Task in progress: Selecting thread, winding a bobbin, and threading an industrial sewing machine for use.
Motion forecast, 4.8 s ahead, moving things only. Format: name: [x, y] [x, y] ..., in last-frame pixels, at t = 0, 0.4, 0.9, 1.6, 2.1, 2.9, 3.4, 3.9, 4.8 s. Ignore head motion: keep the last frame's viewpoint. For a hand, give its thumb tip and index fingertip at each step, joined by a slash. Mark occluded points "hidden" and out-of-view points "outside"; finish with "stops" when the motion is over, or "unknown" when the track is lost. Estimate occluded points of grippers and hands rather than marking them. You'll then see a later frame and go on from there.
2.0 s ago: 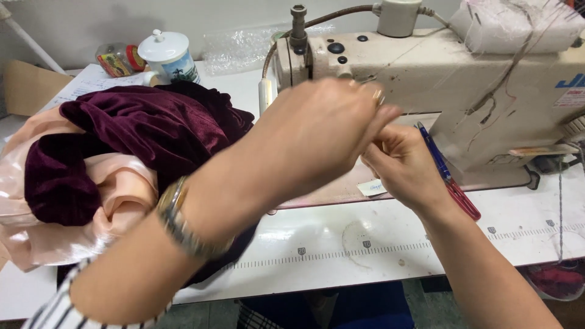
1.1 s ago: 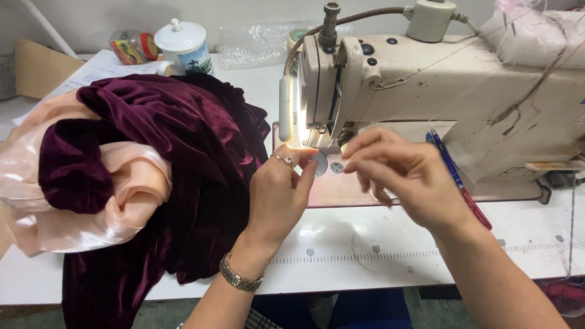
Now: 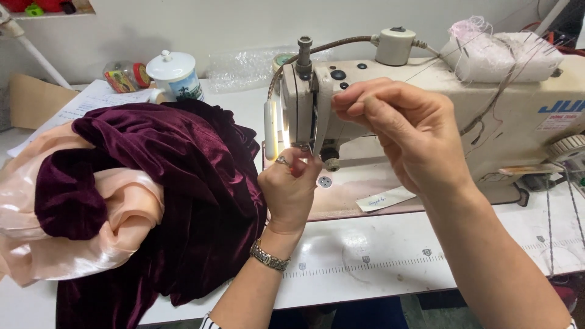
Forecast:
thin pale pink sewing thread: [327, 119] [349, 177] [350, 164] [352, 173] [346, 161] [357, 120] [349, 117] [339, 120] [344, 120]
left hand: [316, 155]/[308, 162] [322, 182]/[315, 182] [333, 159]/[342, 151] [352, 176]/[345, 183] [344, 159]/[337, 170] [289, 111]/[288, 112] [299, 121]/[299, 119] [304, 123]/[304, 120] [315, 128]/[307, 119]
right hand: [367, 105]/[351, 112] [449, 180]/[435, 199] [369, 180]/[371, 170] [355, 185]/[361, 175] [350, 167]/[350, 156] [362, 124]/[365, 121] [350, 119]/[354, 118] [348, 121]/[350, 113] [354, 119]/[359, 114]

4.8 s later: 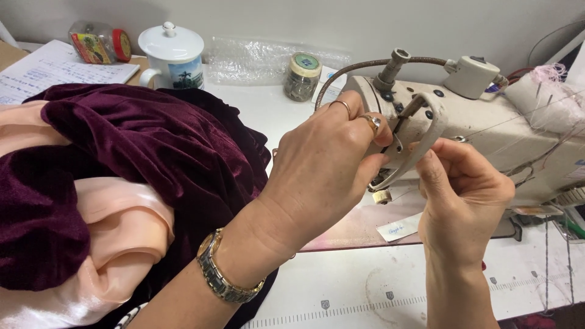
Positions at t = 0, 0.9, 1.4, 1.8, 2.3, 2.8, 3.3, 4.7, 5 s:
thin pale pink sewing thread: [408, 149] [403, 147] [406, 147] [404, 148] [404, 149] [403, 151] [401, 150] [413, 154] [424, 152]
left hand: [386, 157]/[375, 145] [390, 155]/[378, 142] [384, 153]/[372, 147] [380, 151]/[372, 148] [380, 148]/[375, 146] [376, 146]/[367, 148] [374, 145]/[370, 148] [394, 133]/[384, 147] [410, 167]/[395, 166]
right hand: [424, 151]/[428, 145] [419, 147]/[419, 144] [418, 152]/[410, 154] [412, 152]/[405, 153] [412, 151]/[404, 154] [414, 154]/[404, 157] [408, 155]/[410, 182] [416, 151]/[415, 156] [466, 159]/[443, 147]

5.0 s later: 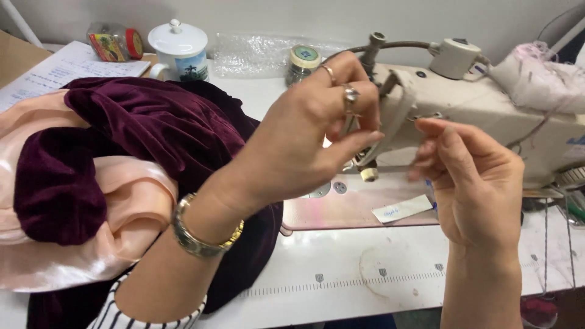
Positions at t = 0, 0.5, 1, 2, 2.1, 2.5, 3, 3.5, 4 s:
thin pale pink sewing thread: [400, 128] [383, 191] [345, 232] [359, 211] [357, 204] [336, 167] [355, 225] [365, 224] [314, 172]
left hand: [383, 139]/[367, 137] [400, 266]/[389, 269] [331, 201]/[341, 197] [350, 163]/[346, 174] [338, 165]/[341, 178] [281, 155]/[297, 176] [354, 239]/[363, 224] [357, 228]/[358, 226] [309, 177]/[305, 187]
right hand: [443, 135]/[423, 126] [373, 222]/[371, 205] [340, 315]/[339, 316] [380, 244]/[375, 248] [380, 242]/[374, 246] [348, 179]/[344, 178] [366, 237]/[363, 239] [374, 218]/[372, 215] [356, 176]/[345, 173]

